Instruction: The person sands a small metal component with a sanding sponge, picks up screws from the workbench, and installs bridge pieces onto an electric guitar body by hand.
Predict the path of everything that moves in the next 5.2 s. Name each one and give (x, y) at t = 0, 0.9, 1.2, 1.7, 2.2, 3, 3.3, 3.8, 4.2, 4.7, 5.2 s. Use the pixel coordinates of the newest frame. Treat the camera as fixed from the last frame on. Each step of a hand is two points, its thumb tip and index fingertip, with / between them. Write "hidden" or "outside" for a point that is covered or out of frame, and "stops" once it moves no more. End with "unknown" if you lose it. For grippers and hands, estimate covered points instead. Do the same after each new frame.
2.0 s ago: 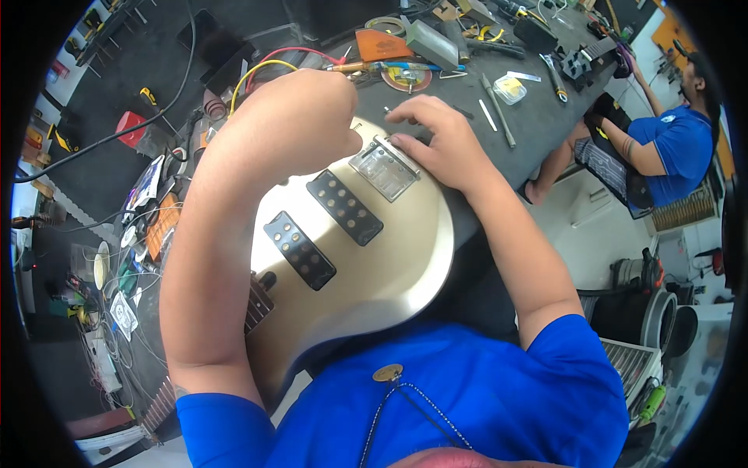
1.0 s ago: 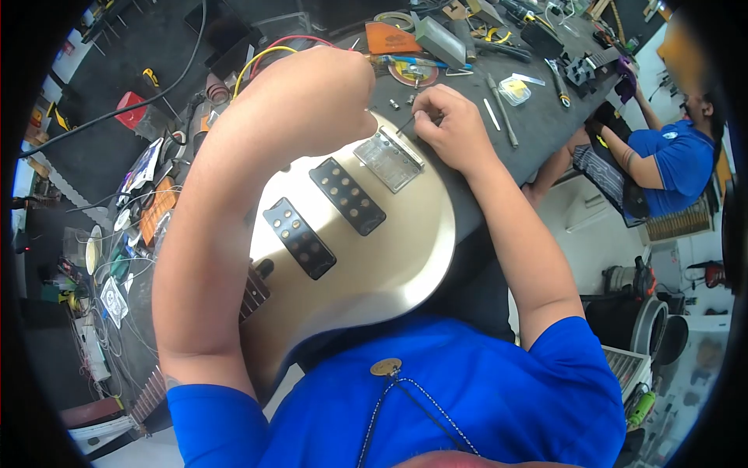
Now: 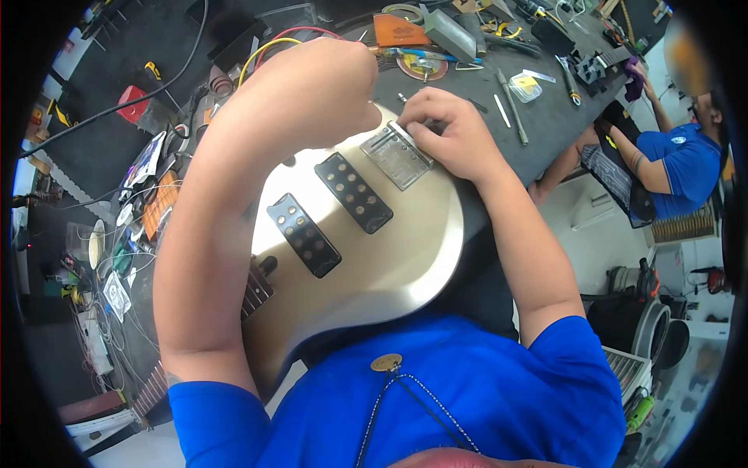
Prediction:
left hand: (344, 116)/(333, 114) (356, 144)/(351, 142) (374, 137)/(367, 138) (379, 131)/(369, 134) (434, 103)/(428, 97) (472, 88)/(474, 88) (474, 107)/(474, 103) (443, 71)/(435, 63) (390, 123)/(392, 103) (374, 146)/(377, 123) (380, 170)/(389, 150)
right hand: (415, 131)/(403, 126) (431, 142)/(403, 128) (432, 143)/(403, 128) (428, 140)/(403, 125) (518, 90)/(511, 87) (511, 89)/(506, 90) (512, 88)/(506, 88) (513, 88)/(508, 87) (510, 91)/(506, 90) (481, 118)/(484, 112) (452, 132)/(452, 124)

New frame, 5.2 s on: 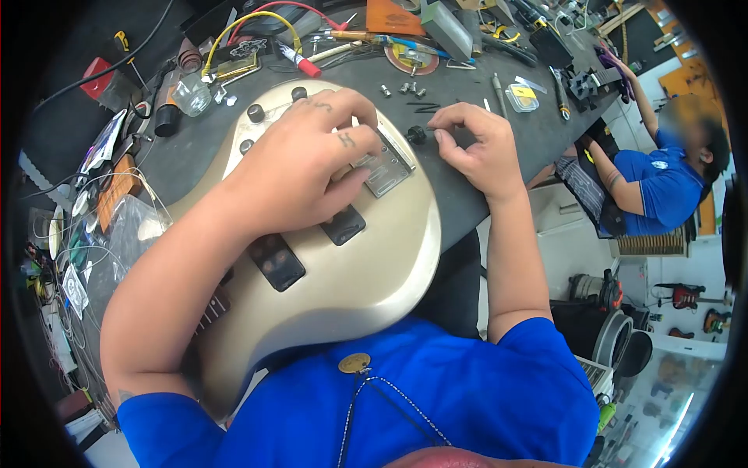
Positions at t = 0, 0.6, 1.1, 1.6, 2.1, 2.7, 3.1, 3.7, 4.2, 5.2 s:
left hand: (356, 174)/(370, 152) (347, 156)/(358, 132) (347, 153)/(357, 133) (345, 147)/(349, 125) (345, 148)/(352, 126) (345, 149)/(352, 129) (343, 149)/(350, 126) (345, 148)/(350, 128) (342, 147)/(350, 125) (350, 147)/(338, 136)
right hand: (438, 136)/(440, 127) (449, 127)/(450, 109) (439, 121)/(445, 118) (454, 115)/(456, 108) (439, 126)/(440, 119) (449, 117)/(450, 113) (447, 123)/(448, 117) (463, 104)/(464, 99) (445, 122)/(446, 113) (452, 104)/(451, 96)

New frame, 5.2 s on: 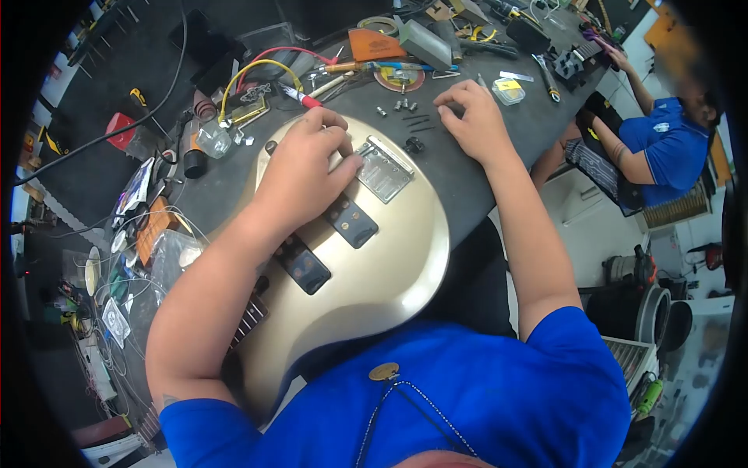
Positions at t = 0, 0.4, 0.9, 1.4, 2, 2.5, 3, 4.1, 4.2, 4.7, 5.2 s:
long dark bridge screw: (415, 116) (415, 116) (425, 104) (398, 144) (398, 143) (386, 148) (374, 161) hidden hidden hidden (366, 161)
long dark bridge screw: hidden hidden hidden hidden hidden hidden hidden (399, 144) (400, 144) (396, 145) (385, 155)
right hand: (441, 112)/(439, 105) (434, 121)/(429, 113) (438, 108)/(434, 103) (417, 139)/(412, 132) (415, 139)/(411, 133) (405, 141)/(401, 137) (399, 147)/(393, 136) (411, 138)/(408, 133) (413, 138)/(409, 133) (407, 142)/(403, 138) (405, 156)/(400, 144)

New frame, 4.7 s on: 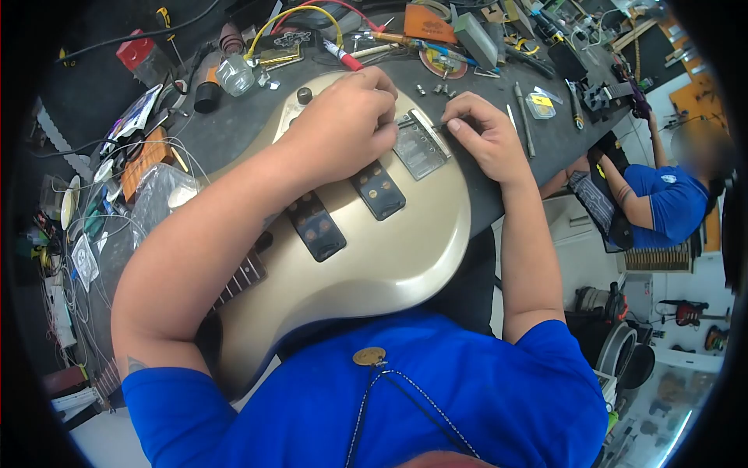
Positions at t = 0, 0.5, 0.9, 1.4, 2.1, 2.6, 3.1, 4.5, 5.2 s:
long dark bridge screw: (437, 126) (423, 133) (409, 141) stops
long dark bridge screw: (456, 118) (456, 118) (456, 118) (456, 118) (456, 126) (440, 136) (425, 143) (415, 153) (415, 153)
long dark bridge screw: (457, 111) (457, 111) (457, 111) (457, 111) (457, 111) hidden hidden (470, 100) (446, 148)
left hand: (390, 129)/(377, 125) (388, 129)/(376, 125) (389, 129)/(377, 126) (404, 148)/(405, 128) (388, 121)/(387, 114) (388, 122)/(388, 115) (388, 119)/(390, 111) (390, 126)/(390, 121) (390, 128)/(391, 118)
right hand: (448, 126)/(444, 121) (444, 140)/(441, 126) (453, 148)/(437, 131) (480, 115)/(474, 104) (464, 131)/(466, 123) (456, 139)/(456, 131) (444, 141)/(443, 133) (477, 108)/(478, 101) (461, 150)/(457, 145)

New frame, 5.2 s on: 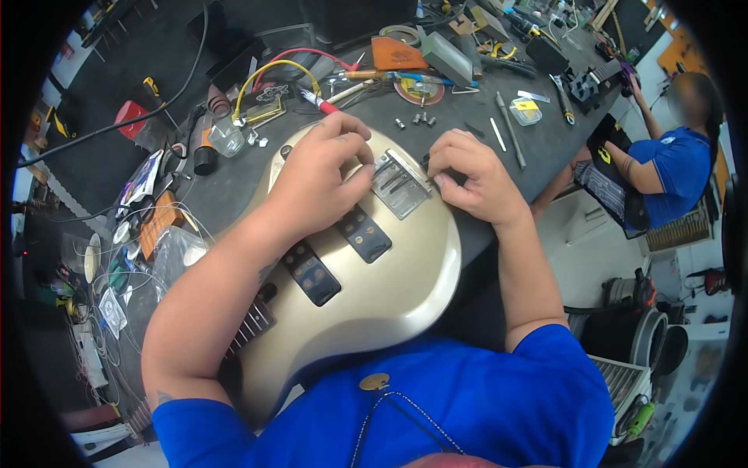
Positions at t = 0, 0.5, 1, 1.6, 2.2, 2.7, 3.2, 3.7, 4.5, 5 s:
long dark bridge screw: (428, 179) (410, 195) stops
small dark spring: hidden hidden (468, 150) (475, 145) (411, 183) (406, 203) (402, 202) hidden hidden hidden
left hand: (366, 173)/(365, 163) (365, 170)/(364, 163) (364, 173)/(363, 161) (365, 172)/(363, 163) (389, 195)/(397, 185) (387, 212)/(391, 204) (380, 216)/(382, 204) (406, 206)/(400, 204) (408, 202)/(397, 198) (406, 202)/(396, 193)
right hand: (441, 180)/(434, 176) (445, 181)/(432, 158) (502, 113)/(497, 111) (479, 141)/(481, 133) (419, 188)/(425, 166) (441, 202)/(439, 184) (431, 209)/(431, 182) (431, 212)/(433, 188) (436, 208)/(437, 184) (485, 161)/(488, 143)

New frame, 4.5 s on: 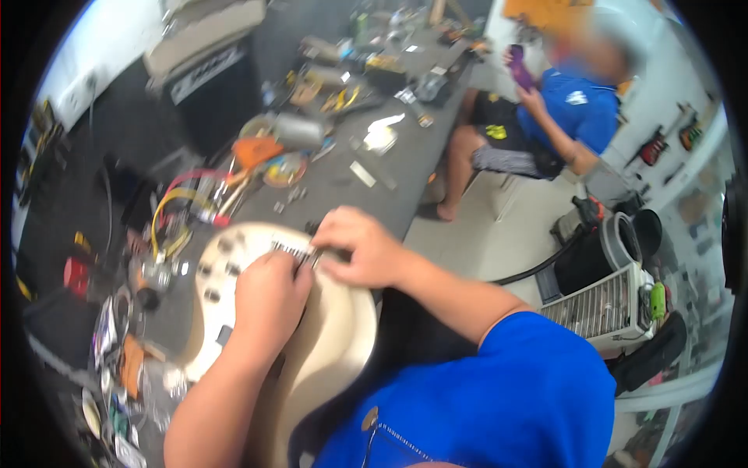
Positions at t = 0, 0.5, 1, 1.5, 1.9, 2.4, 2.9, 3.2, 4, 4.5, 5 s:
small dark spring: hidden (339, 185) (340, 195) (339, 208) (319, 226) (281, 253) (285, 261) (285, 265) hidden hidden hidden
left hand: (302, 269)/(293, 269) (298, 270)/(289, 266) (294, 267)/(287, 264) (285, 265)/(282, 263) (269, 248)/(264, 236) (279, 260)/(274, 252) (282, 265)/(276, 262) (279, 268)/(274, 263) (291, 275)/(285, 269) (294, 275)/(286, 268) (277, 279)/(271, 276)
right hand: (326, 263)/(316, 244) (356, 203)/(353, 187) (353, 201)/(349, 190) (350, 210)/(349, 204) (325, 231)/(324, 219) (316, 229)/(311, 212) (324, 267)/(313, 248) (308, 264)/(311, 246) (313, 258)/(311, 247) (316, 258)/(312, 248) (318, 246)/(314, 242)

